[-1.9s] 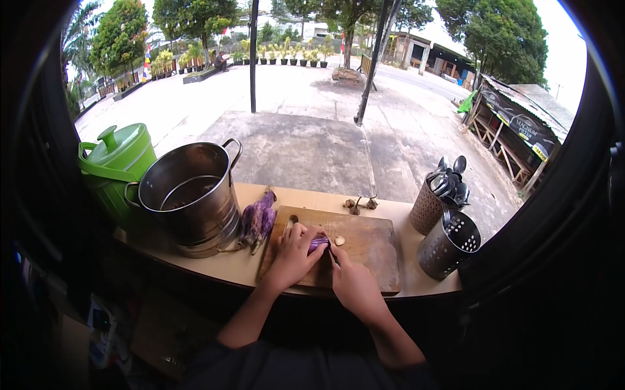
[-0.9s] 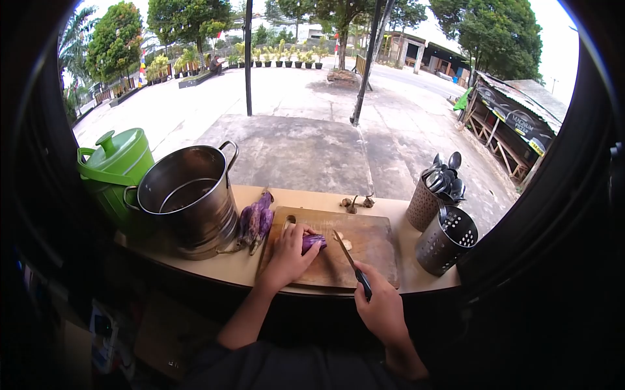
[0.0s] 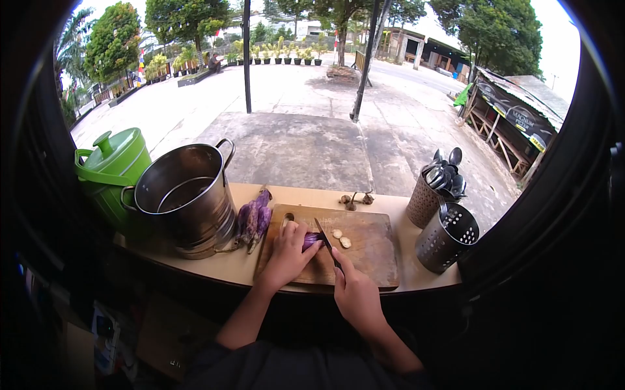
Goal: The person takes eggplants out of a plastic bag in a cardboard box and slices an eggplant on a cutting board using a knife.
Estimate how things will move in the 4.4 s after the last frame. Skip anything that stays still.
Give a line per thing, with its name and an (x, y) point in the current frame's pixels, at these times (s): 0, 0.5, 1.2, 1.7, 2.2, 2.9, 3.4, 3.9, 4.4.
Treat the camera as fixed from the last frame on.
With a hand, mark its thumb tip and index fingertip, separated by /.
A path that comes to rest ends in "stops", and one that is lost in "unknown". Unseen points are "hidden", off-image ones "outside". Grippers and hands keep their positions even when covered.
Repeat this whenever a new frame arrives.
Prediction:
black-handled kitchen knife: (328, 247) (319, 227) (327, 243) (330, 251) (325, 242) (329, 249) (329, 251) (330, 257) (332, 262)
right hand: (337, 274)/(335, 251) (324, 247)/(325, 229) (334, 271)/(336, 251) (337, 277)/(337, 256) (333, 264)/(332, 245) (336, 274)/(337, 254) (335, 274)/(336, 255) (337, 282)/(337, 262) (339, 283)/(339, 263)

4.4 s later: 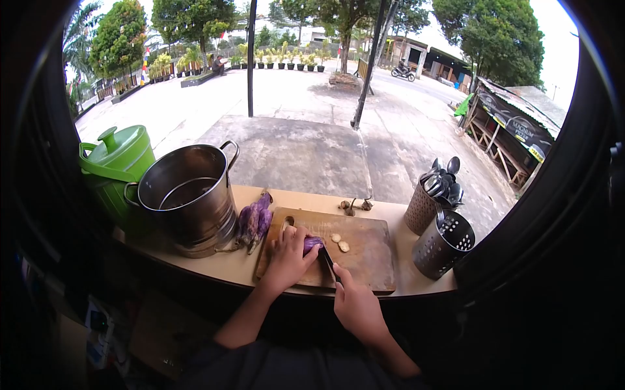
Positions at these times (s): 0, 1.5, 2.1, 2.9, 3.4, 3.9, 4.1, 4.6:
black-handled kitchen knife: (330, 264) (333, 266) (317, 229) (335, 251) (330, 255) (331, 258) (323, 241) (322, 241)
right hand: (337, 286)/(337, 266) (340, 291)/(340, 272) (323, 251)/(323, 235) (342, 274)/(343, 256) (338, 278)/(338, 260) (340, 276)/(338, 262) (331, 261)/(330, 244) (331, 263)/(329, 247)

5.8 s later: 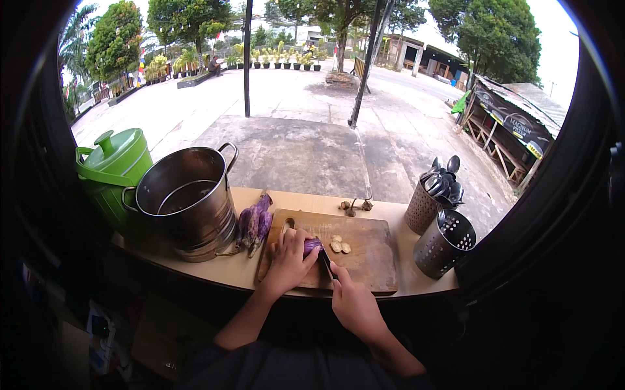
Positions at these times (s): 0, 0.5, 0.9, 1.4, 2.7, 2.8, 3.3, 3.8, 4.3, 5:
black-handled kitchen knife: (328, 263) (338, 267) (351, 266) (346, 268) (336, 264) (335, 264) (332, 266) (325, 262) (320, 251) (317, 241)
left hand: (317, 251)/(306, 237) (316, 252)/(308, 235) (317, 252)/(321, 235) (318, 252)/(327, 240) (316, 250)/(304, 236) (315, 250)/(303, 237) (305, 238)/(300, 238) (311, 244)/(298, 235) stops
right hand: (336, 283)/(335, 267) (349, 283)/(346, 268) (357, 283)/(355, 264) (350, 284)/(350, 265) (343, 286)/(342, 264) (342, 286)/(341, 264) (341, 288)/(341, 264) (327, 289)/(329, 263) (325, 279)/(326, 257) (325, 266)/(326, 248)

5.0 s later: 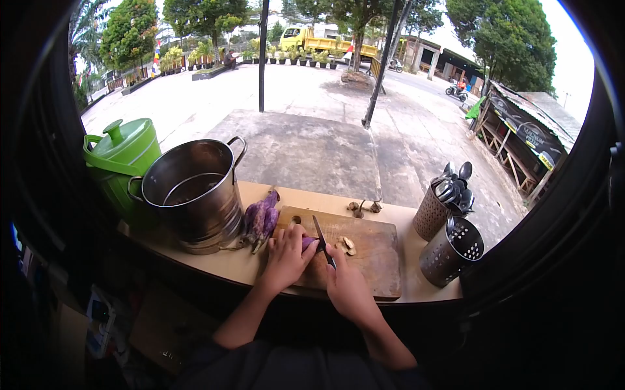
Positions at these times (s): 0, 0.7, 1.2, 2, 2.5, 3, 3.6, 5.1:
black-handled kitchen knife: (322, 242) (323, 244) (321, 243) (322, 252) (321, 253) (325, 255) (348, 263) (327, 266)
left hand: (316, 245)/(303, 233) (315, 244)/(305, 234) (316, 245)/(307, 237) (316, 245)/(305, 237) (316, 246)/(304, 237) (311, 241)/(303, 234) (313, 250)/(328, 241) (311, 244)/(303, 230)
right hand: (329, 267)/(331, 249) (329, 270)/(331, 254) (327, 265)/(328, 251) (327, 271)/(329, 258) (325, 272)/(327, 258) (335, 276)/(335, 258) (348, 281)/(353, 260) (331, 293)/(333, 266)

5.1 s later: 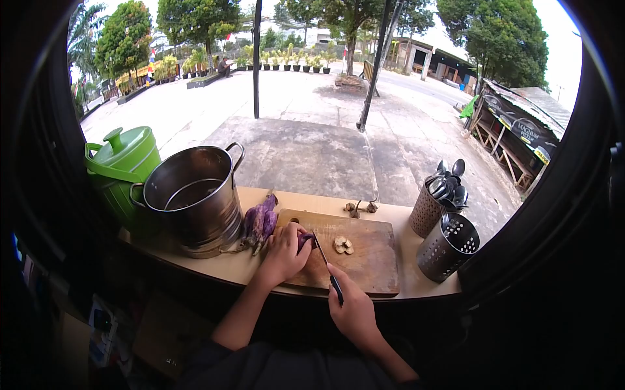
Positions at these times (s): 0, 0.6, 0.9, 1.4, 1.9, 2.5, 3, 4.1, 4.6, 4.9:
black-handled kitchen knife: (326, 264) (323, 260) (317, 240) (314, 233) (315, 237) (318, 243) (320, 251) (320, 258) stops
right hand: (331, 290)/(332, 264) (328, 289)/(329, 265) (323, 273)/(324, 251) (319, 259)/(320, 240) (321, 265)/(322, 246) (324, 269)/(324, 251) (326, 275)/(326, 257) stops

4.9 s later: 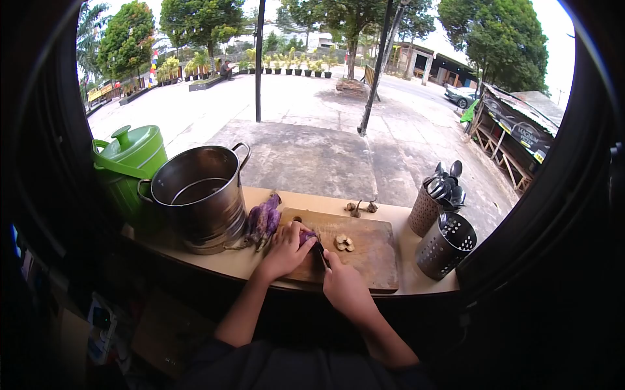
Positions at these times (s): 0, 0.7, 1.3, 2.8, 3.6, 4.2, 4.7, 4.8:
black-handled kitchen knife: (323, 253) (346, 261) (347, 264) (325, 258) (314, 231) (324, 252) (314, 233) (316, 239)
left hand: (312, 241)/(303, 230) (311, 241)/(319, 230) (316, 246)/(335, 238) (308, 242)/(299, 234) stops
right hand: (328, 271)/(328, 255) (351, 277)/(352, 260) (350, 276)/(351, 257) (331, 283)/(330, 260) (320, 255)/(320, 235) (330, 276)/(330, 256) (320, 253)/(321, 236) (322, 260)/(323, 243)

